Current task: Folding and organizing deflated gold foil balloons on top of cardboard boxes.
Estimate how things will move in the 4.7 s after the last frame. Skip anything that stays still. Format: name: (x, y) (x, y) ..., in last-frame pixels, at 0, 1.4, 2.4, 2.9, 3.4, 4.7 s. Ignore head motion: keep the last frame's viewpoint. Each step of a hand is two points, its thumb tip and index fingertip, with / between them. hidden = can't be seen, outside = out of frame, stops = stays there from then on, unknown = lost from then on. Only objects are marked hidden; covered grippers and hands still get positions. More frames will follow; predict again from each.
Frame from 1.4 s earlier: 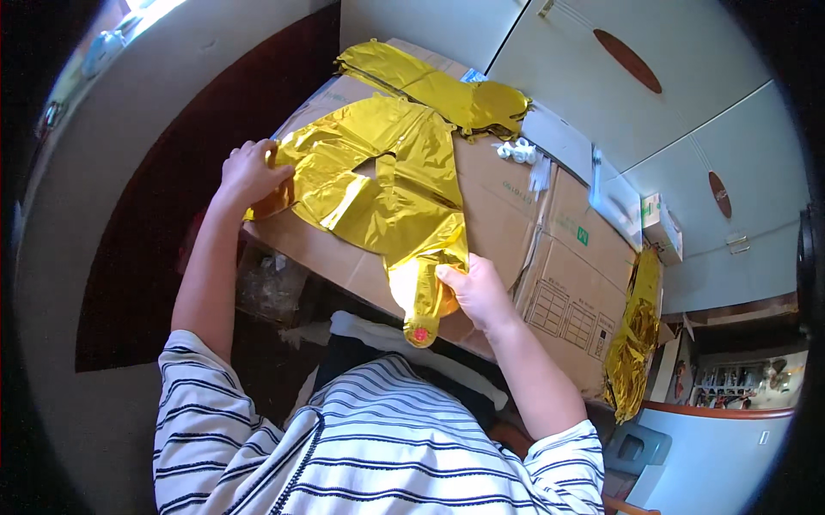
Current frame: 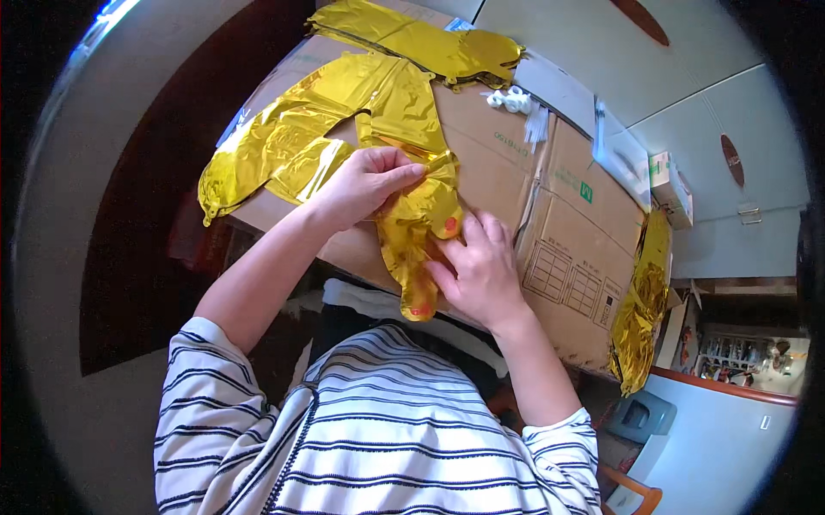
gold foil letter A balloon: (393, 148) (361, 154) (339, 148) (332, 133) (310, 144) (318, 146)
left hand: (422, 168)/(415, 182) (353, 114)/(333, 92) (377, 69)/(355, 75) (292, 123)/(295, 126) (253, 117)/(256, 104) (279, 112)/(282, 98)
right hand: (434, 263)/(443, 236) (428, 171)/(435, 158) (390, 110)/(388, 90) (388, 109)/(386, 90) (309, 104)/(355, 76) (355, 97)/(336, 94)

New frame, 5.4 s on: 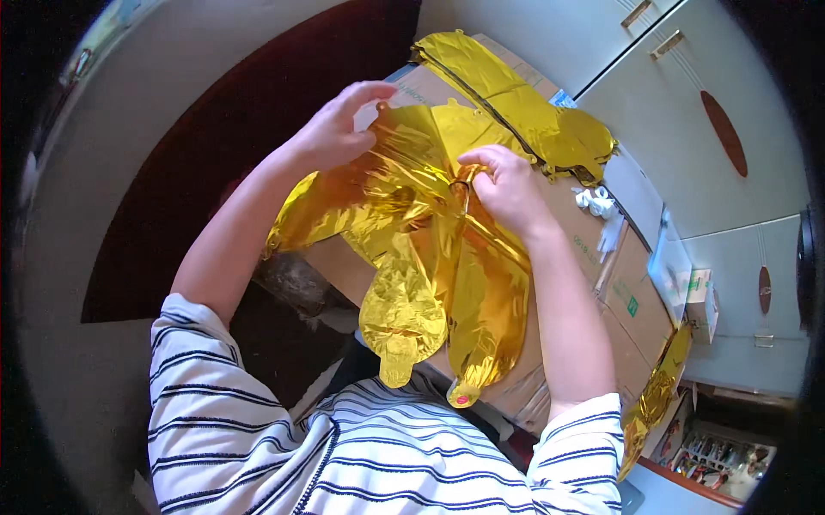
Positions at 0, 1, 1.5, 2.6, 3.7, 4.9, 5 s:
gold foil letter A balloon: (406, 200) (419, 198) (384, 173) (388, 153) (392, 137) (354, 115) (361, 106)
left hand: (369, 130)/(389, 100) (438, 247)/(410, 243) (352, 130)/(356, 125) (373, 204)/(359, 196) (384, 179)/(392, 155) (325, 173)/(316, 120) (325, 163)/(326, 111)
right hand: (478, 173)/(465, 160) (469, 229)/(472, 201) unknown

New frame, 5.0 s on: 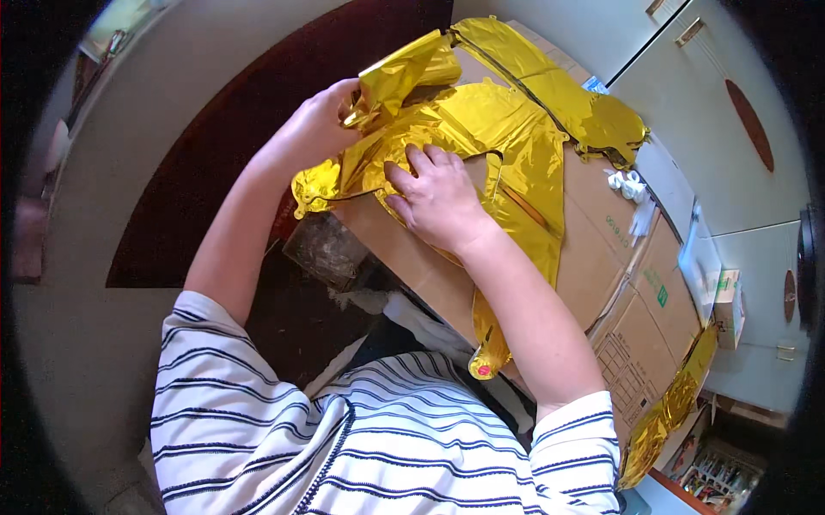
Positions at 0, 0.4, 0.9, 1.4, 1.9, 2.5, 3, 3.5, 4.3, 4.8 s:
gold foil letter A balloon: (393, 80) (375, 88) (374, 91) (377, 89) (374, 89) (381, 78) (395, 72) (409, 73) (393, 77) (387, 52)
left hand: (358, 133)/(359, 85) (338, 101)/(352, 55) (342, 144)/(339, 80) (319, 121)/(338, 110) (323, 142)/(345, 84) (324, 80)/(356, 55) (348, 52)/(365, 40) (372, 38)/(385, 28) (392, 90)/(362, 72) (378, 64)/(357, 49)
right hand: (389, 201)/(390, 168) (392, 198)/(395, 169) (392, 200)/(394, 169) (368, 208)/(370, 185) (370, 212)/(369, 184) (370, 212)/(369, 183) (370, 211)/(367, 181) (370, 211)/(366, 181) (400, 152)/(404, 130) (398, 154)/(402, 130)

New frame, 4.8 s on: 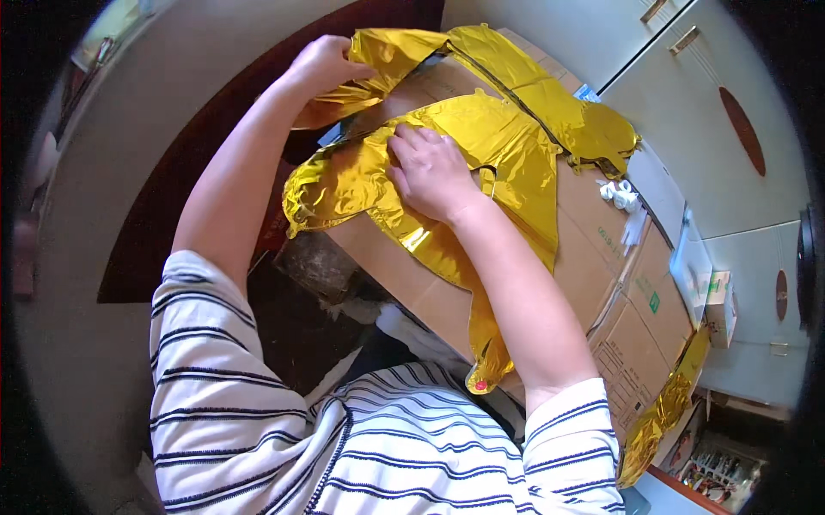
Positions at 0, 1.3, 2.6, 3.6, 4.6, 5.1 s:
gold foil letter A balloon: (380, 62) (607, 358) (547, 312) stops
gold foil letter balloon with red valve: (666, 406) (666, 406) (666, 406) (669, 416) (643, 358) (637, 357)
left hand: (372, 75)/(351, 59) (574, 351)/(596, 316) (561, 295)/(581, 273) (669, 403)/(659, 388) (622, 295)/(661, 257) (651, 276)/(656, 260)
right hand: (393, 168)/(396, 144) (635, 371)/(639, 361) (677, 361)/(680, 350) (666, 427)/(666, 423) (628, 364)/(634, 363) (609, 372)/(612, 367)

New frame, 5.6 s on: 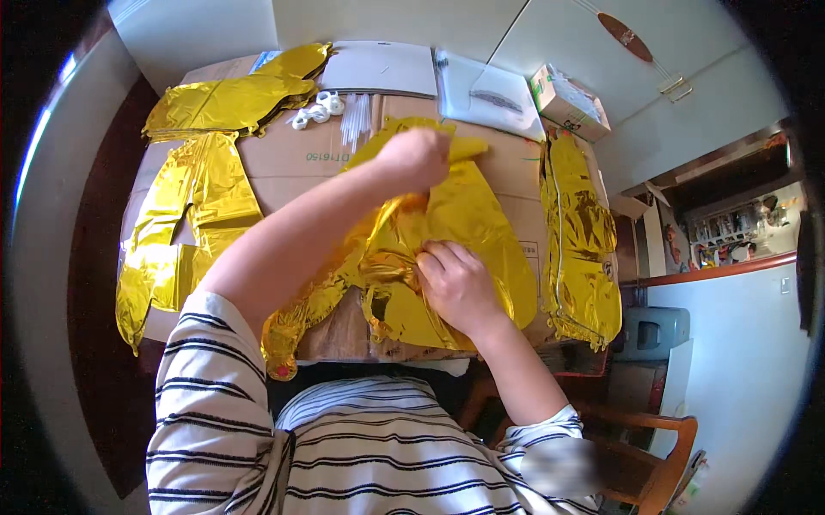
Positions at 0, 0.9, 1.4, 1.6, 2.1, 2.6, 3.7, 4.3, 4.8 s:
gold foil letter balloon with red valve: (458, 225) (439, 215) (392, 206) stops
gold foil balloon with rounded lobes: (232, 99) (232, 99) (232, 99) (222, 101) (224, 101) (224, 100) (226, 99) (267, 81) (98, 99)
left hand: (442, 167)/(434, 158) (403, 183)/(404, 156) (272, 115)/(267, 99) (265, 120)/(257, 120) (295, 102)/(294, 98) (298, 93)/(291, 90) (300, 86)/(291, 89) (259, 59)/(254, 51) unknown
right hand: (426, 271)/(426, 261) (432, 263)/(430, 245) (442, 236)/(440, 218) (412, 189)/(409, 172) (327, 97)/(329, 95) (321, 85)/(319, 82) (320, 80)/(317, 65) (284, 84)/(291, 78) (278, 107)/(282, 90)

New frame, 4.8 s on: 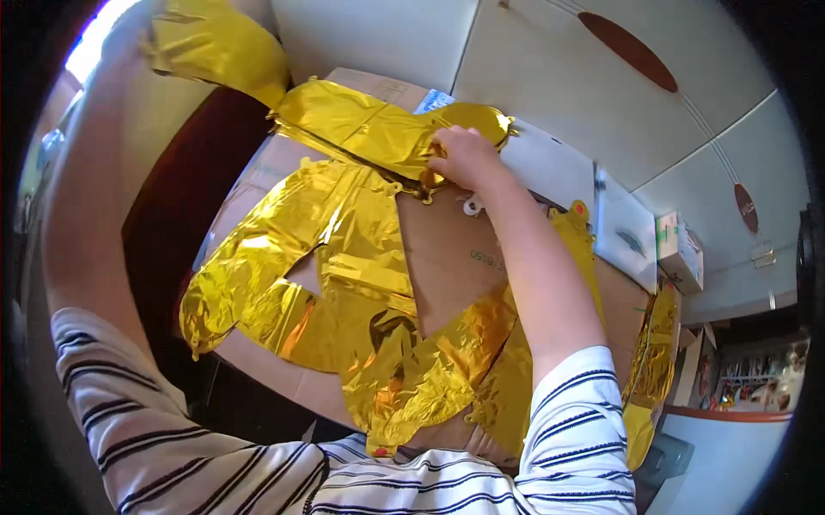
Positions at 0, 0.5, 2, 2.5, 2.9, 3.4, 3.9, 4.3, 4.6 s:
gold foil balloon with rounded lobes: (219, 49) outside (580, 380) (550, 347) (549, 349) (548, 355) stops
right hand: (433, 163)/(438, 143) (644, 30)/outside (590, 477)/(594, 470) (537, 432)/(541, 425) (535, 429)/(538, 422) (537, 433)/(541, 425) (530, 442)/(532, 433) stops

